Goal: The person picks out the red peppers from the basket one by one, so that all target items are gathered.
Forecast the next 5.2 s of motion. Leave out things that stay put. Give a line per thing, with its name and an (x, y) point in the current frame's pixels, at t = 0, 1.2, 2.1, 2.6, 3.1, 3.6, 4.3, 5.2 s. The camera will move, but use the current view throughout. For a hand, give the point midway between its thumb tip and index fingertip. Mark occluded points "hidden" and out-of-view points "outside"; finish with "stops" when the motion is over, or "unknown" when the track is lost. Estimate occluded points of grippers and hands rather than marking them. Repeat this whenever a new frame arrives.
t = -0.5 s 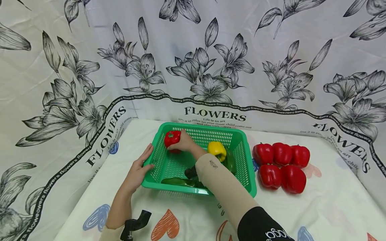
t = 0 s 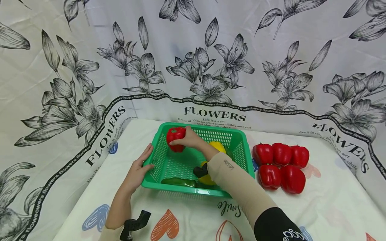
red bell pepper: (176, 139) (204, 147) (236, 160) (250, 172) (276, 181) (301, 181) (321, 176) (315, 186)
right hand: (172, 136) (198, 141) (233, 153) (247, 164) (275, 174) (304, 172) (328, 168) (321, 179)

